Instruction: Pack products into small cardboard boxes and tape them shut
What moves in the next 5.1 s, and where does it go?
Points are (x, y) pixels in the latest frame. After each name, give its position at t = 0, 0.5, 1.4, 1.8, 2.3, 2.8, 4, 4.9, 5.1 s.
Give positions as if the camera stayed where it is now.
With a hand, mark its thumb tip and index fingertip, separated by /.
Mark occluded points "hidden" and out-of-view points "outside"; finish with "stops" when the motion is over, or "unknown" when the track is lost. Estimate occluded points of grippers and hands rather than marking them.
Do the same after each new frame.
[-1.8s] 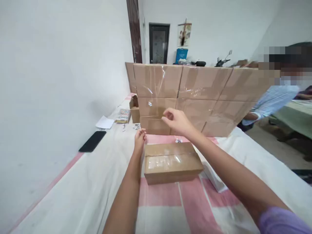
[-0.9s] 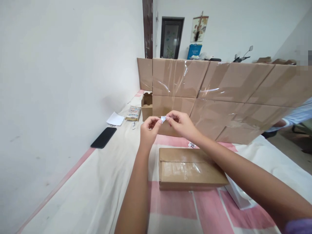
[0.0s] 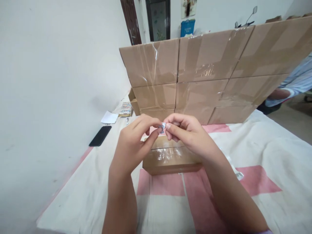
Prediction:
small blue-and-white sticker: (163, 127) (174, 131) (180, 132) (176, 138) (169, 144) (168, 145) (162, 134) (166, 121) (166, 122)
left hand: (159, 129)/(162, 129) (165, 130)/(167, 127) (169, 130)/(170, 133) (172, 138)/(170, 135) (168, 139)/(166, 139) (162, 140)/(166, 146) (160, 134)/(162, 138) (156, 126)/(164, 125) (156, 125)/(164, 126)
right hand: (163, 124)/(163, 131) (168, 126)/(174, 133) (176, 128)/(177, 135) (176, 136)/(173, 137) (171, 139)/(174, 142) (169, 144)/(170, 143) (166, 138)/(173, 147) (168, 132)/(166, 135) (167, 133)/(166, 135)

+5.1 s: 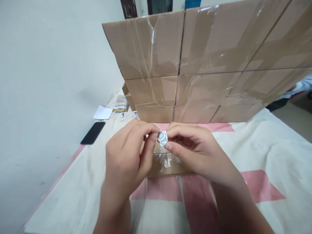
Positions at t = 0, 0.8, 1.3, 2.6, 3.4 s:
small blue-and-white sticker: (162, 138) (162, 138) (163, 139) (165, 133) (218, 147)
flat taped cardboard box: (168, 162) (168, 162) (168, 162) (168, 162) (174, 156)
left hand: (150, 134)/(159, 136) (156, 144)/(163, 140) (162, 143)/(163, 142) (157, 131)/(159, 129) (171, 138)/(164, 136)
right hand: (164, 146)/(163, 149) (166, 140)/(165, 151) (171, 144)/(168, 153) (170, 134)/(169, 145) (219, 145)/(218, 152)

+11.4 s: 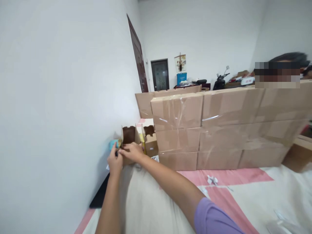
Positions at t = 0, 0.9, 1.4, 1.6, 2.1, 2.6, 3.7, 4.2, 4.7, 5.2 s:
small cardboard box with flaps: (130, 142) outside (260, 224) (253, 216) outside outside outside outside outside outside
blue and yellow snack packet: (115, 145) outside outside hidden (238, 202) (222, 199) outside outside outside outside
left hand: (120, 151)/(119, 145) outside outside unknown
right hand: (118, 152)/(121, 150) outside/(229, 225) outside outside/(253, 233) outside outside outside outside outside outside

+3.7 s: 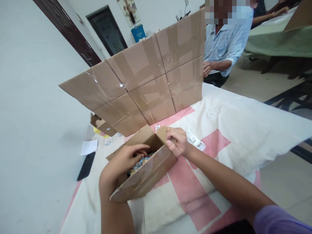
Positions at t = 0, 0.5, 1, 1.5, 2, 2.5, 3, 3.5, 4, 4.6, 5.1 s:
small cardboard box with flaps: (144, 164) (145, 165) (155, 148) (151, 149) (149, 146) (151, 149) stops
blue and yellow snack packet: (140, 164) (151, 156) (157, 148) (148, 148) (148, 148) hidden hidden hidden hidden hidden hidden
left hand: (145, 156)/(151, 150) (143, 157)/(153, 158) (148, 146)/(151, 148) (135, 151)/(140, 156) (110, 155)/(118, 137) (127, 152)/(130, 146) (126, 150)/(132, 149) stops
right hand: (166, 141)/(170, 141) (170, 136)/(171, 141) (179, 123)/(179, 129) (177, 129)/(176, 124) (163, 145)/(160, 145) (166, 136)/(163, 122) (166, 137)/(159, 139) stops

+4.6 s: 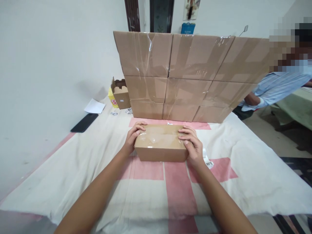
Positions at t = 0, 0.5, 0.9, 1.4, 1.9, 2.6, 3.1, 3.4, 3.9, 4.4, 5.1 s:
white adhesive label strip: (208, 161) (208, 161) (208, 161) (208, 161) (209, 160) (201, 157) (201, 159) (200, 158) (200, 159) (199, 161) (194, 156)
left hand: (140, 131)/(143, 132) (140, 131)/(144, 132) (139, 132)/(144, 132) (146, 134)/(147, 139) (217, 182)/(216, 157) (211, 174)/(202, 142) (211, 173)/(203, 143) (211, 173)/(203, 144) (212, 172)/(203, 144) (211, 169)/(204, 145) (211, 169)/(216, 167)
right hand: (184, 140)/(179, 139) (184, 140)/(179, 139) (186, 141)/(179, 139) (198, 147)/(196, 141) (213, 158)/(208, 159) (206, 155)/(205, 160) (209, 166)/(211, 175) (208, 164)/(212, 177) (207, 167)/(211, 175) (211, 171)/(212, 180) (208, 176)/(209, 174)

